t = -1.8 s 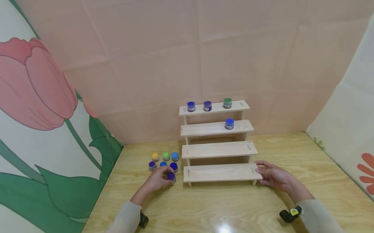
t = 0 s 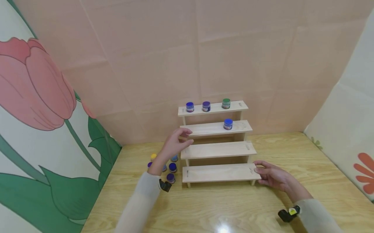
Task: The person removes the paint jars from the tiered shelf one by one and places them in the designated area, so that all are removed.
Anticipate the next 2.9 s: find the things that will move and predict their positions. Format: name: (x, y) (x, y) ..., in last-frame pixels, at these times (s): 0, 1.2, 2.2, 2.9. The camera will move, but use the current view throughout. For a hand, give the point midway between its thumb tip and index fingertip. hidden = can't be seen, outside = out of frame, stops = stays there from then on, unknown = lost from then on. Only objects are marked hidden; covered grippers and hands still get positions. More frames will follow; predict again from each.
left hand: (199, 137) (224, 125) (235, 121) (238, 122)

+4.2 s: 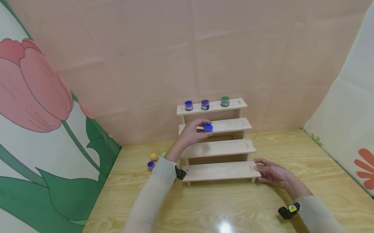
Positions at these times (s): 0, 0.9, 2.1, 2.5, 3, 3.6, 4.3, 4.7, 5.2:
bright blue paint jar: (208, 129) (183, 141) (164, 160) (162, 164) (159, 169) (159, 175) (158, 178) stops
left hand: (218, 128) (193, 140) (173, 159) (171, 164) (168, 169) (167, 174) stops

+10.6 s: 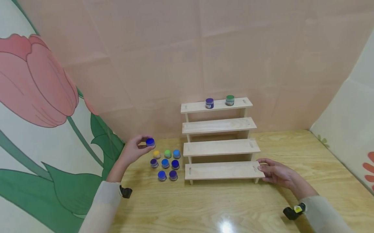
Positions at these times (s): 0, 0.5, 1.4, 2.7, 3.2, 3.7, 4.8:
dark blue paint jar: (150, 142) (148, 152) (148, 166) (149, 174) (149, 174) (149, 174) hidden
left hand: (160, 142) (156, 151) (157, 166) (158, 174) (156, 167) (165, 150) (190, 125)

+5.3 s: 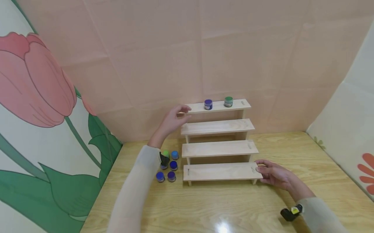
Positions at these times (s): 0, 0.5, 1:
left hand: (198, 113) (207, 105) (213, 102)

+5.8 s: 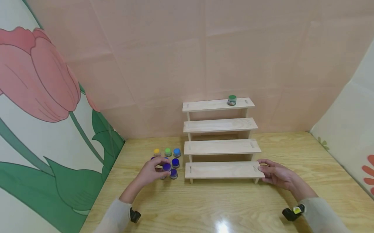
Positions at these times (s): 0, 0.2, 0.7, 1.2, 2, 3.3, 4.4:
purple paint jar: (167, 168) (167, 170) (168, 176) (169, 181) (171, 185) stops
left hand: (177, 168) (177, 171) (180, 177) (180, 181) (181, 187) (196, 141) unknown

